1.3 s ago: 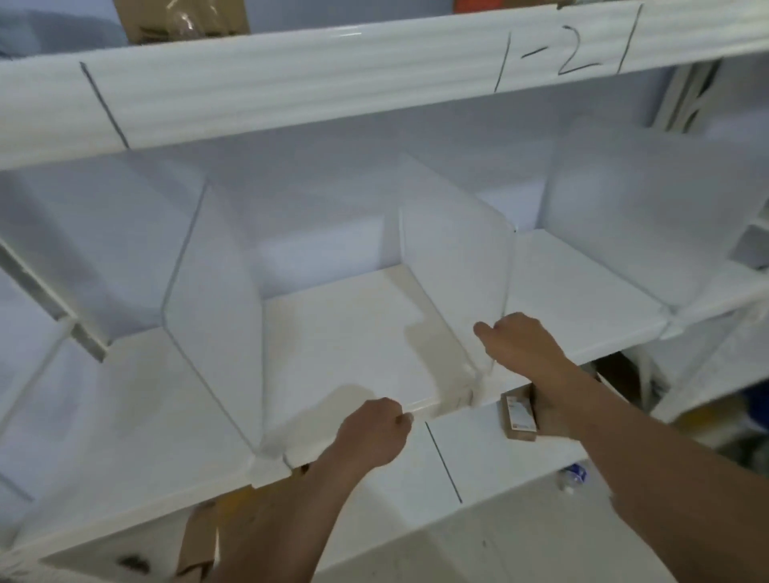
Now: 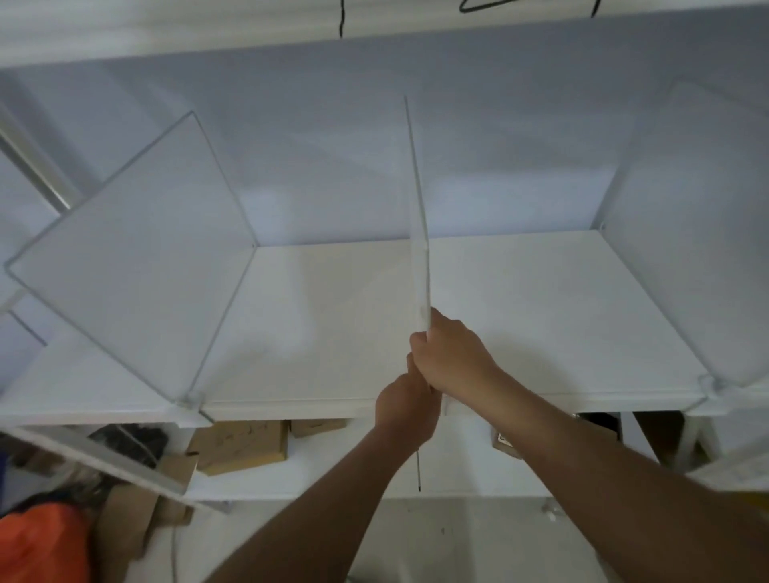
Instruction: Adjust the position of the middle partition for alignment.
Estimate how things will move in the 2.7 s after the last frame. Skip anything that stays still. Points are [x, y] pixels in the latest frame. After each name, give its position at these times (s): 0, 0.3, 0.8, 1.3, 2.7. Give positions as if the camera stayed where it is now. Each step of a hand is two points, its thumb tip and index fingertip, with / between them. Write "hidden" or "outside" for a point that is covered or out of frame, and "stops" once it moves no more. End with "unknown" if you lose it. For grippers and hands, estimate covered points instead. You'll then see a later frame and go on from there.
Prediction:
translucent plastic shelf divider: [697, 228] [697, 228] [697, 228] outside outside
left hand: [424, 390]/[421, 380] [432, 406]/[426, 401] [556, 374]/[503, 308] outside/[698, 322] [760, 363]/[745, 367]
right hand: [420, 328]/[422, 319] [420, 330]/[420, 330] [538, 328]/[539, 297] outside outside

